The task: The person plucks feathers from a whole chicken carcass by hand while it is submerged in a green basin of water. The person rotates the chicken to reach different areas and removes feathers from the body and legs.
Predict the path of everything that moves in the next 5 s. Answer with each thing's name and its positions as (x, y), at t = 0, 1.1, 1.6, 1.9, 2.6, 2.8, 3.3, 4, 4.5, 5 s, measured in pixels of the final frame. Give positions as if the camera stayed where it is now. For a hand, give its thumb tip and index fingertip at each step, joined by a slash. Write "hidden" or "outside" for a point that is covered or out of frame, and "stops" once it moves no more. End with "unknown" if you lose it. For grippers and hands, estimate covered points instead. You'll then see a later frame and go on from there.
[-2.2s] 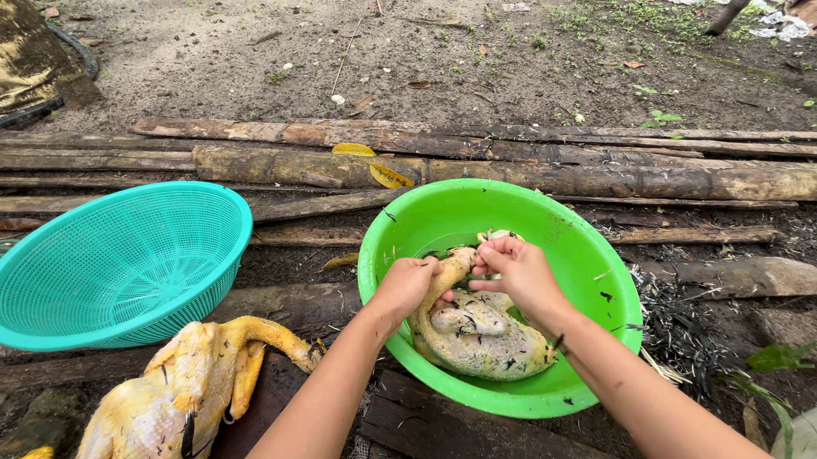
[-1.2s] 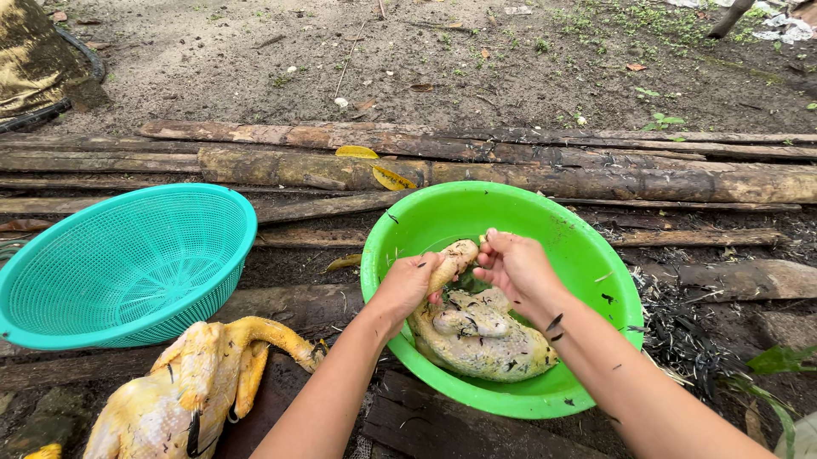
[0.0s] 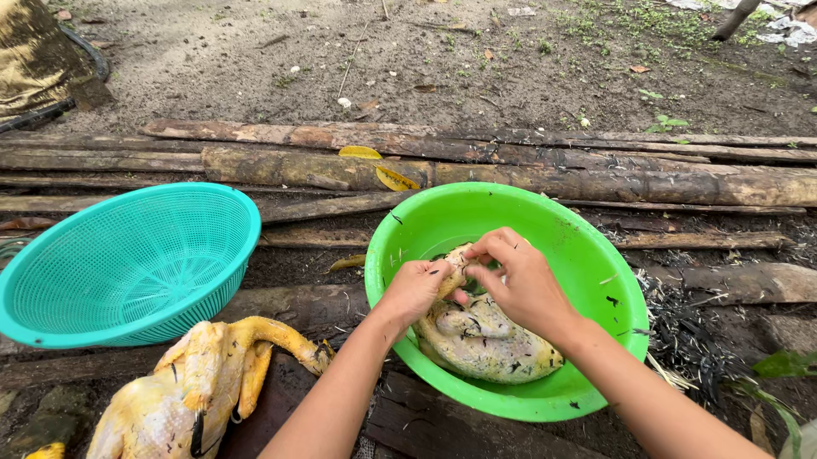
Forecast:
left hand: (452, 269)/(466, 281) (468, 270)/(444, 292) (472, 302)/(461, 271) (468, 308)/(462, 272) (469, 316)/(469, 270) (466, 319)/(473, 272) (471, 318)/(466, 279) (461, 287)/(461, 279) (464, 292)/(463, 287) (460, 285)/(460, 283)
right hand: (475, 271)/(475, 260) (471, 264)/(467, 260) (469, 275)/(465, 265) (477, 254)/(475, 263) (473, 282)/(472, 272) (473, 268)/(485, 268) (477, 257)/(482, 260) (472, 277)/(472, 270) stops

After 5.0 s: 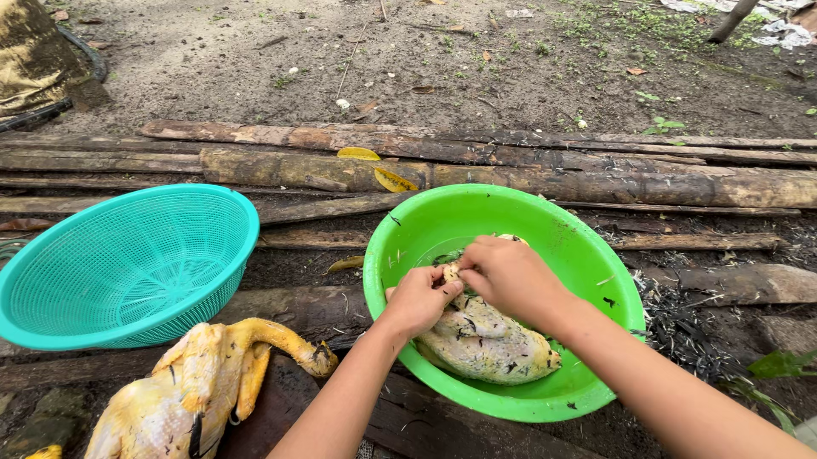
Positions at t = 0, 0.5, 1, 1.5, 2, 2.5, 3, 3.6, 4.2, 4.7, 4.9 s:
left hand: (461, 286)/(460, 284) (464, 284)/(454, 258) (452, 276)/(454, 250) (450, 264)/(459, 257) (447, 265)/(455, 255) (440, 268)/(461, 257) (438, 263)/(462, 268) (447, 257)/(460, 275) (421, 247)/(439, 264) stops
right hand: (466, 275)/(471, 270) (483, 256)/(486, 264) (479, 256)/(472, 262) (465, 250)/(463, 258) (467, 260)/(471, 261) (468, 264)/(464, 257) (468, 259)/(464, 260) (472, 257)/(470, 260) (453, 254)/(452, 261) (454, 251)/(448, 265) (451, 251)/(457, 265)

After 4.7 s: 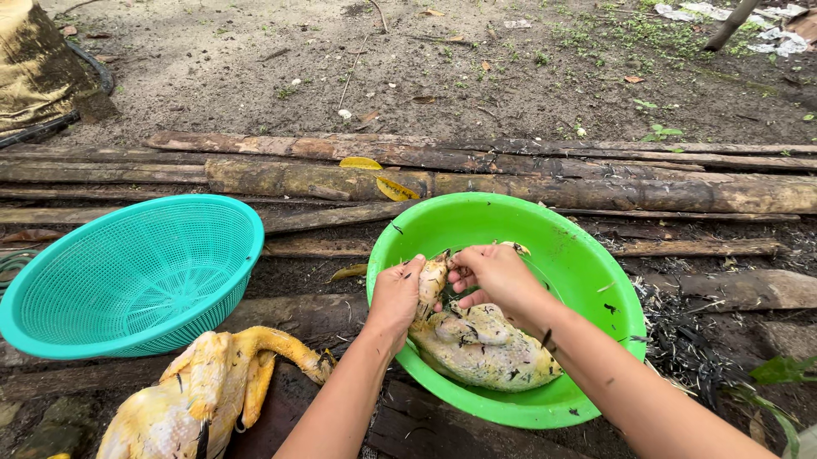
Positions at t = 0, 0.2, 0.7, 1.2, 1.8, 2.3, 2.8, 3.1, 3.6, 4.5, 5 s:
left hand: (420, 255)/(439, 273) (422, 253)/(440, 273) (411, 245)/(429, 279) (410, 249)/(427, 279) (407, 248)/(423, 278) (404, 249)/(429, 272) (403, 250)/(432, 269) (402, 251)/(428, 271) (400, 250)/(433, 262) (409, 250)/(422, 259) (406, 250)/(420, 253)
right hand: (455, 259)/(449, 273) (452, 259)/(458, 272) (435, 265)/(436, 261) (434, 277)/(442, 278) (425, 274)/(433, 282) (438, 264)/(438, 278) (444, 257)/(437, 272) (435, 260)/(441, 265) (443, 266)/(447, 275) (448, 255)/(445, 263) (451, 252)/(455, 265)

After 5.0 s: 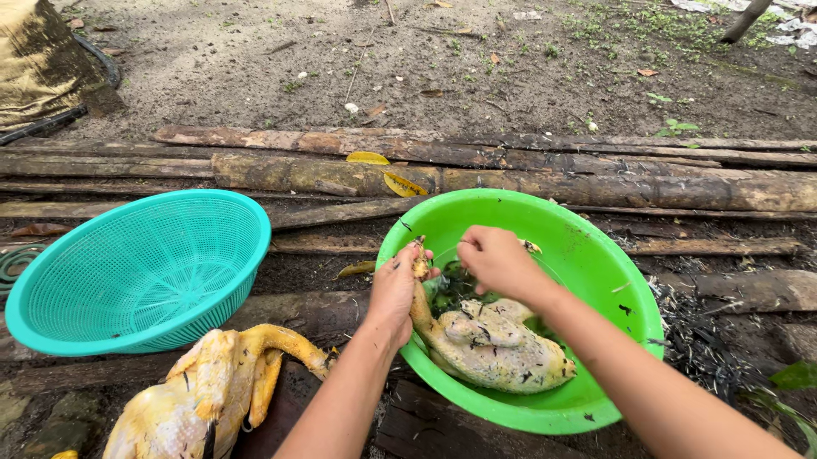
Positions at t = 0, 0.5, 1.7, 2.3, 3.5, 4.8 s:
pale chicken carcass with black feather remnants: (490, 343) (496, 345) (499, 340) (494, 342) (490, 341) (472, 344)
left hand: (412, 247)/(427, 250) (437, 258)/(408, 231) (490, 317)/(499, 293) (486, 316)/(493, 296) (484, 296)/(488, 288) (457, 274)/(468, 282)
right hand: (458, 250)/(462, 263) (483, 319)/(474, 302) (537, 264)/(533, 283) (503, 273)/(492, 274) (518, 243)/(513, 274) (475, 260)/(474, 271)

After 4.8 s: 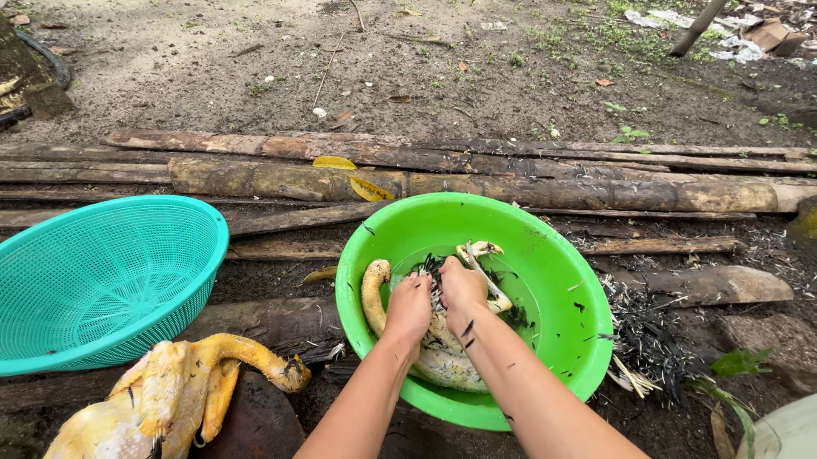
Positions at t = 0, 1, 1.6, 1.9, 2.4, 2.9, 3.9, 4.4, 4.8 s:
pale chicken carcass with black feather remnants: (442, 347) (461, 347) (458, 345) (456, 344) (453, 347) (446, 353) (447, 352) (450, 349) (453, 345)
left hand: (427, 278)/(437, 285) (425, 271)/(437, 268) (445, 282)/(441, 295) (428, 278)/(432, 292) (425, 276)/(428, 297) (430, 318)/(418, 317) (419, 317)/(421, 311) (407, 327)/(440, 307) (449, 318)/(444, 317)
right hand: (444, 264)/(443, 275) (463, 260)/(456, 269) (453, 288)/(465, 292) (439, 270)/(450, 275) (451, 317)/(451, 312) (447, 352)/(442, 342) (443, 318)/(442, 314) (448, 320)/(436, 307) (452, 296)/(454, 295)

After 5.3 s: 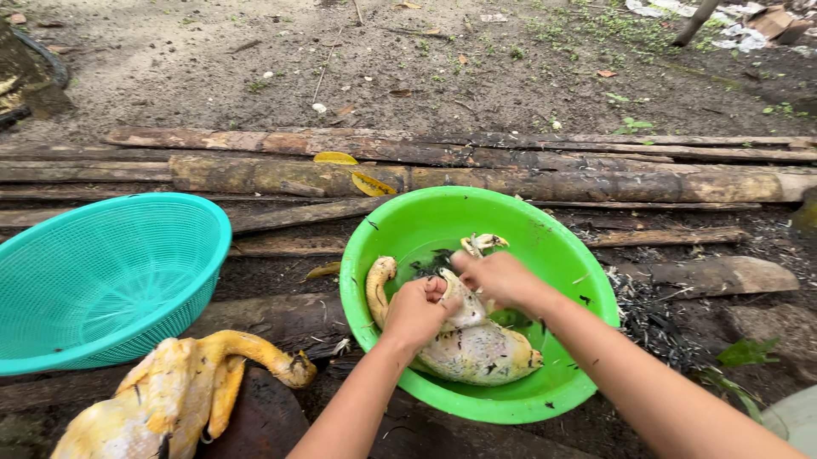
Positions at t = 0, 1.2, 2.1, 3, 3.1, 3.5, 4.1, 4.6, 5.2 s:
pale chicken carcass with black feather remnants: (466, 339) (460, 335) (455, 330) (456, 332) (458, 335) (461, 336) (470, 336) (470, 325) (470, 301)
left hand: (460, 302)/(451, 300) (451, 265)/(451, 274) (436, 278)/(445, 290) (414, 294)/(412, 294) (406, 255)/(403, 262) (460, 257)/(447, 279) (463, 212)/(473, 223) (504, 188)/(501, 201) (406, 247)/(397, 244)
right hand: (461, 262)/(467, 289) (459, 261)/(454, 265) (462, 248)/(447, 253) (465, 248)/(455, 252) (453, 253)/(448, 258) (467, 256)/(462, 260) (486, 257)/(477, 272) (485, 274)/(458, 298) (537, 261)/(521, 265)

